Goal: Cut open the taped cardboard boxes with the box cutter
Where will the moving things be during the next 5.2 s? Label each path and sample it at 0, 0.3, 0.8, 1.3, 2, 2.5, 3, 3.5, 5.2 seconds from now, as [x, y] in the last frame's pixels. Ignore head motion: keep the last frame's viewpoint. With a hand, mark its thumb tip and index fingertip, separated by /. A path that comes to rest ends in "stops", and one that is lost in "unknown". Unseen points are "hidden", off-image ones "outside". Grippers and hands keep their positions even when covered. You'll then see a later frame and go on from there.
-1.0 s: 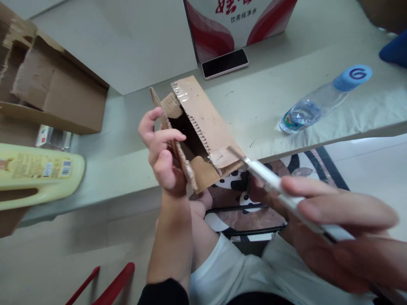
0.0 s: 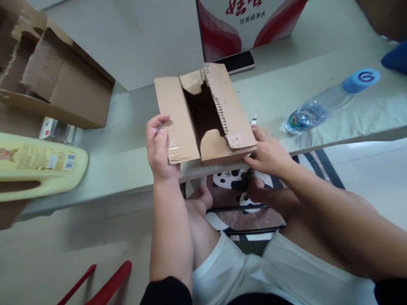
small brown cardboard box: [205, 114] [206, 114] [208, 112] [205, 111] [203, 107] [202, 108] [203, 108] [207, 110] [204, 132]
white box cutter: [254, 125] [256, 123] [259, 122] [258, 125] [255, 136] stops
right hand: [244, 155]/[241, 145] [245, 154]/[241, 144] [245, 154]/[243, 143] [245, 152]/[244, 144] [246, 140]/[244, 131] [242, 143]/[245, 131] [245, 137]/[251, 128] [252, 132]/[261, 128] [293, 118]/[279, 136]

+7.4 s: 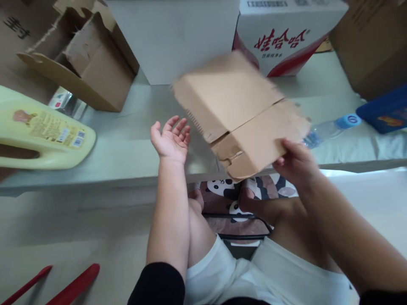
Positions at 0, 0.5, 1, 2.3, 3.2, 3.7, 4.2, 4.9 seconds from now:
small brown cardboard box: [242, 114] [279, 94] [344, 60] stops
brown cardboard box with torn flaps: [92, 64] [92, 64] [92, 64] [91, 68] [225, 137] [228, 139] [222, 139] [246, 104]
left hand: [156, 117]/[175, 119] [159, 122]/[171, 126] [166, 114]/[176, 120] [122, 133]/[126, 133] [153, 112]/[176, 118] [211, 107]/[204, 98] [192, 116]/[201, 109] [213, 117]/[220, 135]

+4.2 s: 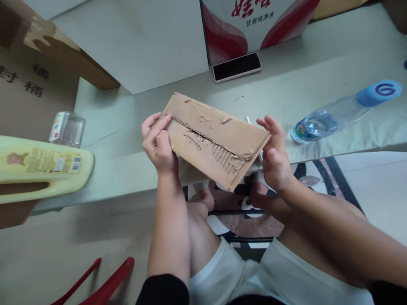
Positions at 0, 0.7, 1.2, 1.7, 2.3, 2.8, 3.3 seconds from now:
white box cutter: [249, 121] [249, 121] [249, 121] [257, 140] [266, 185] [271, 189] [262, 190]
brown cardboard box with torn flaps: [213, 140] [235, 94] [214, 126] [202, 144] [205, 142] [213, 140] [219, 136]
left hand: [160, 129]/[169, 118] [188, 123]/[204, 140] [160, 120]/[166, 118] [162, 123]/[159, 121] [158, 130]/[148, 127] [163, 130]/[166, 132] [168, 126]/[171, 129]
right hand: [266, 152]/[260, 120] [251, 157]/[249, 121] [253, 153]/[235, 132] [251, 150]/[254, 135] [278, 217]/[247, 200] [260, 205]/[248, 193] [258, 197]/[252, 204]

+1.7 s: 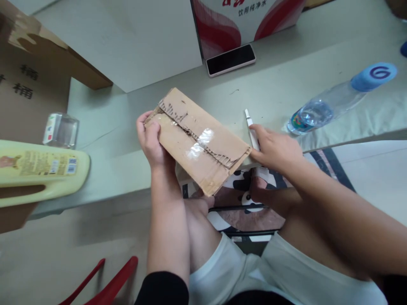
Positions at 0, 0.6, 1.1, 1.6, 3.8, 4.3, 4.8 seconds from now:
white box cutter: [252, 134] [259, 175] [264, 179] [256, 182] [237, 129] hidden hidden
brown cardboard box with torn flaps: [197, 140] [199, 139] [208, 136] [213, 132] [187, 157] [202, 130] [214, 126]
left hand: [154, 119]/[151, 117] [150, 127]/[140, 124] [156, 126]/[159, 128] [160, 122]/[164, 125] unknown
right hand: [247, 144]/[249, 129] [271, 207]/[239, 191] [254, 196]/[241, 184] [253, 188]/[247, 196] [253, 133]/[241, 140] [246, 164]/[241, 124] [242, 161]/[244, 127]

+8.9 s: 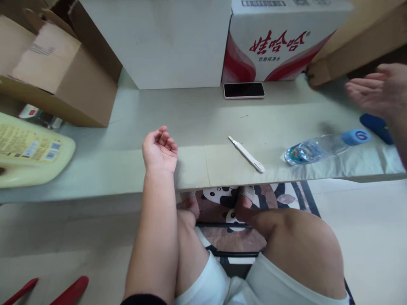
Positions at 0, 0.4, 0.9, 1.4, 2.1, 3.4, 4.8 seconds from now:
brown cardboard box with clear tape: [67, 76] [67, 76] [67, 76] [72, 80] [202, 147] [221, 152] [204, 109]
left hand: [159, 132]/[162, 128] [158, 132]/[161, 128] [136, 138]/[138, 136] [107, 149]/[104, 150] [67, 146]/[98, 136] [175, 127]/[184, 119] [162, 126]/[170, 126]

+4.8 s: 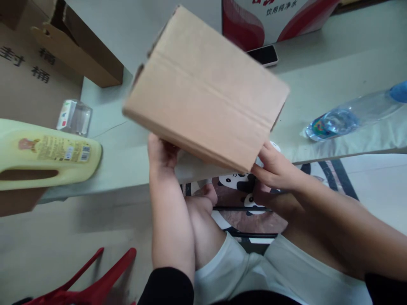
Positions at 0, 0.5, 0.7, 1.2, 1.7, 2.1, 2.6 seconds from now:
white box cutter: [275, 147] [275, 147] [275, 147] [275, 147] [254, 132] [325, 133] [291, 186]
brown cardboard box with clear tape: [207, 93] [235, 106] [235, 108] [208, 130] [205, 133] [212, 126] [215, 125]
left hand: [161, 117]/[170, 116] [207, 133]/[211, 153] [195, 122]/[190, 122] [155, 113]/[150, 92] [167, 109]/[165, 102] [168, 111]/[164, 99] [179, 111]/[164, 100]
right hand: [245, 164]/[236, 132] [272, 142]/[255, 125] [268, 144]/[252, 129] [253, 160]/[233, 147] [258, 140]/[258, 125] [305, 149]/[302, 131] [263, 180]/[257, 170]

